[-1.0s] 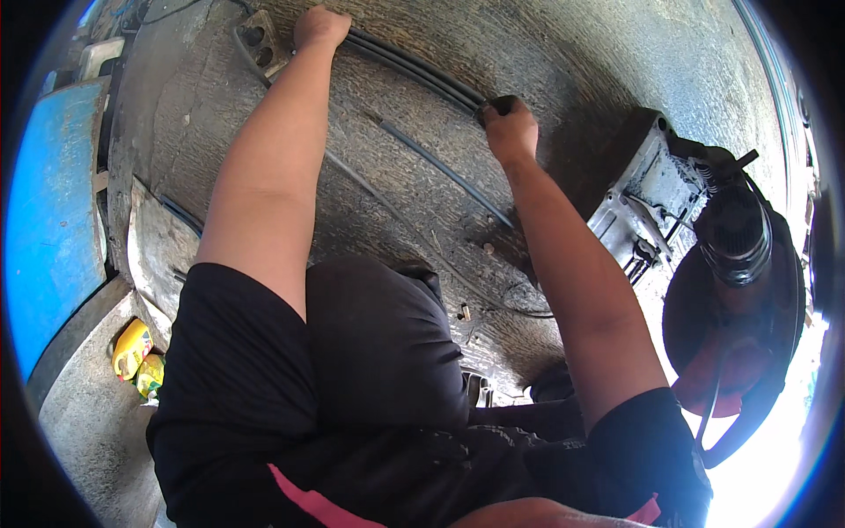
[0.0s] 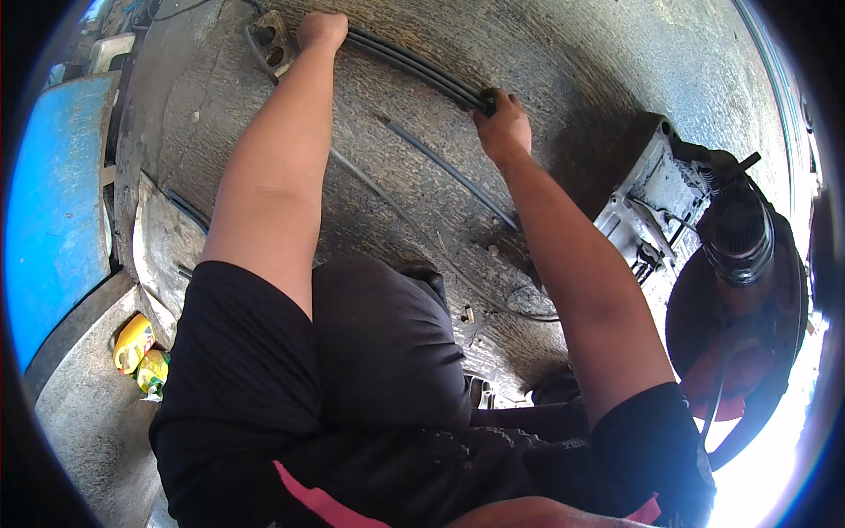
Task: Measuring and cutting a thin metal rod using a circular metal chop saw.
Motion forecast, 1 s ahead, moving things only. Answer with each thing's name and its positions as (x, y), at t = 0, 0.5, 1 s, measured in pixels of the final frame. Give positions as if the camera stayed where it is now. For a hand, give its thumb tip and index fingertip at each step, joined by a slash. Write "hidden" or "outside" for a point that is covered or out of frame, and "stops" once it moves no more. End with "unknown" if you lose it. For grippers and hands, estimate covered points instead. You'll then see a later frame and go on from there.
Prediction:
small black tape measure: (488, 102) (492, 100) (507, 137)
left hand: (339, 16)/(328, 24) (320, 20)/(321, 28) outside
right hand: (476, 114)/(489, 95) (475, 114)/(493, 94) (490, 143)/(501, 134)

